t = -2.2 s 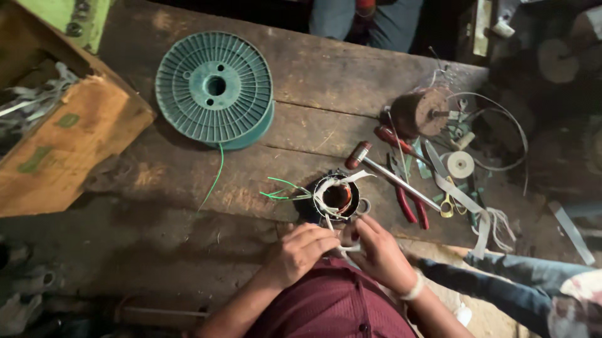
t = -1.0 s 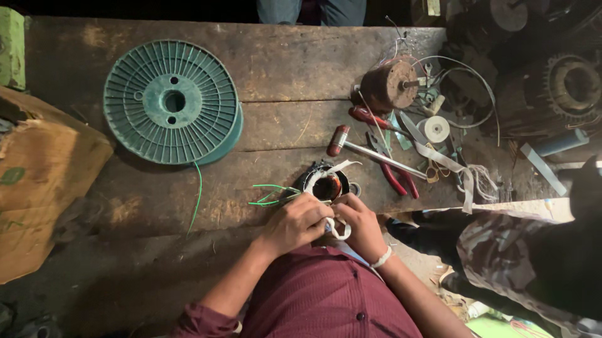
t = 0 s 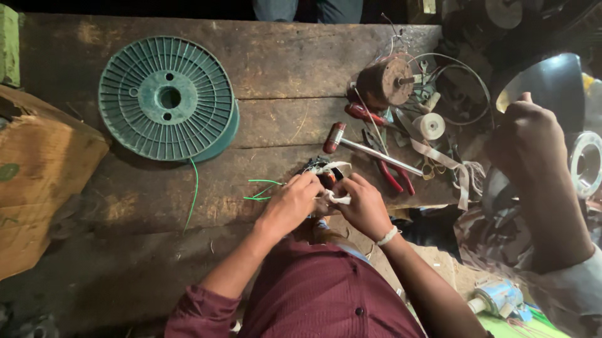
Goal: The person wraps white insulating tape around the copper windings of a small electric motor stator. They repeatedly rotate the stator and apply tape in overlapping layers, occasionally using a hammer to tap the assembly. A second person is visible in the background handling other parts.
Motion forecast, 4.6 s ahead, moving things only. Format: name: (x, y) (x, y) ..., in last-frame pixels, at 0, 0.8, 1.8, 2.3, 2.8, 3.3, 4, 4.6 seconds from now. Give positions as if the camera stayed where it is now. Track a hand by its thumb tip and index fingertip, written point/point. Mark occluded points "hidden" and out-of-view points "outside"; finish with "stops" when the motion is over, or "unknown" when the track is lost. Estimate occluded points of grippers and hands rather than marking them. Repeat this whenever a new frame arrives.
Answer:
small blue motor stator: (323, 180) (325, 183) (308, 177) (307, 177) (308, 181) (310, 176) (310, 178) (319, 181)
strip of white insulating tape: (338, 199) (327, 211) (317, 199) (354, 234) (362, 226) (332, 217) (333, 222) (328, 208)
left hand: (313, 196)/(319, 192) (311, 196)/(314, 197) (302, 190)/(304, 187) (306, 192)/(305, 191) (306, 195)/(307, 193) (305, 193)/(310, 188) (308, 194)/(308, 190) (320, 202)/(317, 195)
right hand: (334, 201)/(338, 193) (341, 203)/(324, 197) (324, 183)/(308, 172) (395, 277)/(398, 273) (421, 241)/(423, 220) (359, 182)/(358, 170) (368, 189)/(364, 178) (349, 199)/(343, 187)

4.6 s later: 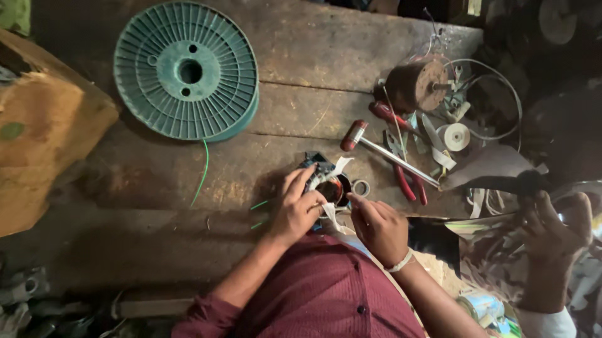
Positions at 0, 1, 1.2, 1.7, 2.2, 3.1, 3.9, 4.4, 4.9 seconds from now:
small blue motor stator: (325, 184) (329, 186) (329, 188) (326, 186) (314, 185) stops
strip of white insulating tape: (331, 215) (340, 225) (341, 226) (335, 224) (335, 216) (323, 203) (335, 187) (326, 170) (334, 173)
left hand: (324, 206)/(321, 199) (334, 220)/(331, 215) (333, 220)/(331, 216) (328, 213)/(319, 213) (315, 194)/(308, 183) (317, 194)/(313, 189) (317, 189)/(318, 181) stops
right hand: (354, 209)/(350, 196) (353, 231)/(349, 212) (353, 235)/(349, 220) (343, 217)/(338, 201) (319, 184)/(318, 178) (327, 192)/(327, 173) (336, 207)/(328, 197) (338, 206)/(322, 199) (337, 208)/(319, 197)

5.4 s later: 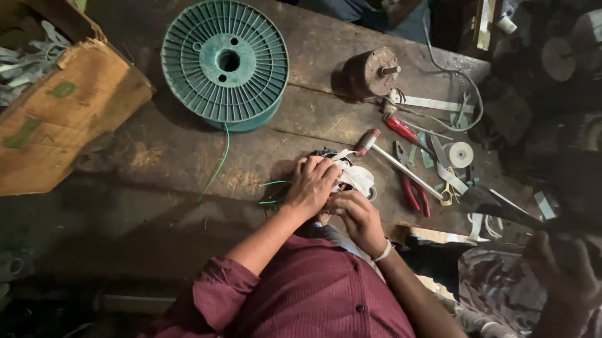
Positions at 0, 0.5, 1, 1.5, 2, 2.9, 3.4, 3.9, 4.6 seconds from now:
small blue motor stator: (332, 178) (335, 178) (337, 179) (337, 187) (338, 183) (336, 193) (323, 185) (327, 181) (327, 181)
strip of white insulating tape: (356, 178) (348, 203) (359, 222) (355, 219) (340, 220) (346, 255) (346, 243) (354, 240) (348, 227)
red-headed hammer with metal handle: (392, 161) (392, 161) (392, 161) (392, 161) (392, 161) (392, 161) (392, 161) (392, 161) (364, 144)
left hand: (334, 179)/(337, 171) (332, 178)/(336, 169) (337, 177)/(342, 171) (342, 186)/(346, 178) (339, 204)/(344, 188) (345, 222)/(347, 209) (330, 214)/(336, 202) (321, 220)/(337, 212) (312, 214)/(342, 206)
right hand: (338, 207)/(337, 200) (352, 220)/(358, 215) (379, 250)/(380, 254) (371, 239)/(375, 233) (341, 241)/(351, 243) (355, 268)/(361, 267) (339, 282)/(341, 271) (366, 240)/(355, 245) (368, 151)/(363, 139)

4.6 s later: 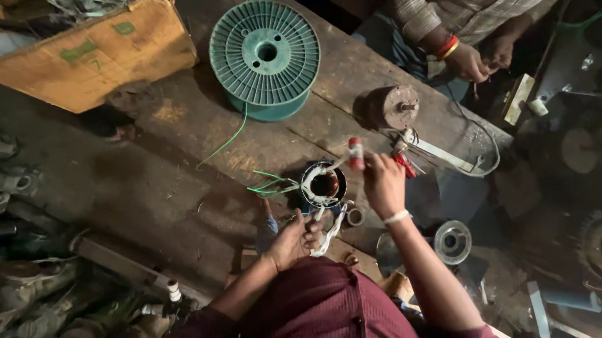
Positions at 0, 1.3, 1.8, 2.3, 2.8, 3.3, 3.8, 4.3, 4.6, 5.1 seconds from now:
strip of white insulating tape: (325, 236) (324, 231) (323, 233) (322, 226) (309, 234) (333, 239) (345, 253) (360, 239) (355, 227) (353, 229)
red-headed hammer with metal handle: (367, 163) (355, 200) (347, 195) (355, 190) (360, 199) (380, 190) stops
left hand: (297, 210)/(328, 215) (299, 208)/(331, 213) (298, 212)/(323, 225) (300, 214)/(307, 228) (289, 206)/(298, 231) (328, 257)/(333, 248) (341, 239)/(346, 233) (341, 222)/(348, 214) (342, 209)/(348, 202) (338, 214)/(341, 208)
right hand: (367, 169)/(366, 157) (358, 222)/(349, 195) (353, 207)/(344, 182) (355, 213)/(348, 181) (361, 215)/(357, 189) (347, 217)/(344, 219) (348, 273)/(345, 258) (356, 231)/(356, 218) (354, 225)/(354, 212) (352, 225)/(352, 214)

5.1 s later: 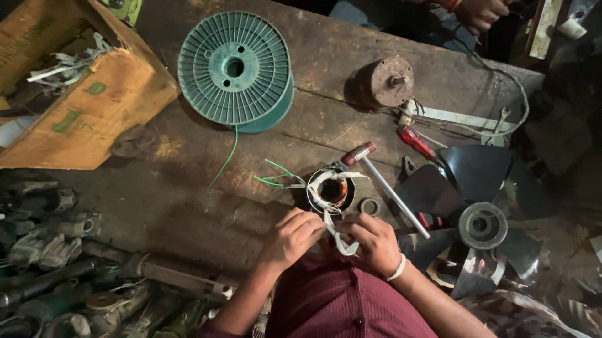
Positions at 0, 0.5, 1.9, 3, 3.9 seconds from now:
small blue motor stator: (330, 191) (330, 191) (327, 190) (320, 193) (316, 206)
strip of white insulating tape: (341, 242) (354, 226) (433, 223) (346, 239) (382, 253)
left hand: (324, 229)/(323, 223) (325, 217)/(327, 208) (319, 211)/(314, 211) (316, 209)/(312, 207) (346, 244)/(356, 239)
right hand: (342, 236)/(337, 226) (350, 221)/(352, 210) (543, 248)/(544, 224) (378, 201)/(369, 186) (401, 239)/(389, 233)

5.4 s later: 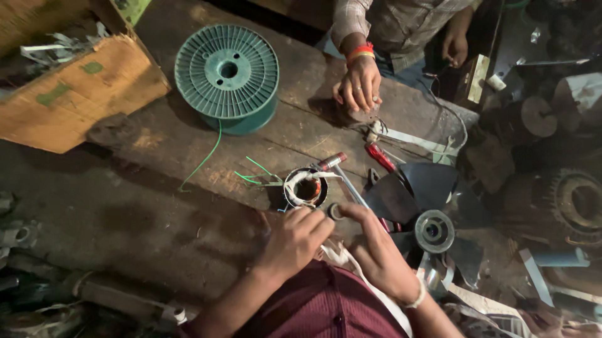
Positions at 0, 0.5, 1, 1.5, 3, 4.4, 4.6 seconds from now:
small blue motor stator: (305, 189) (305, 189) (305, 189) (301, 179) (305, 172) (304, 178) (303, 181)
strip of white insulating tape: (343, 259) (324, 233) (309, 229) (313, 232) (316, 206) (323, 208) (332, 210)
left hand: (326, 233)/(327, 225) (269, 201)/(274, 200) (288, 221)/(297, 207) (297, 201)/(302, 194) (303, 191)/(303, 186) (304, 191)/(301, 188) (303, 189)/(301, 182)
right hand: (349, 245)/(345, 211) (350, 235)/(346, 225) (316, 235)/(315, 224) (313, 219)/(320, 208) (333, 201)/(330, 188) (308, 184)/(302, 175) (305, 186)/(299, 177)

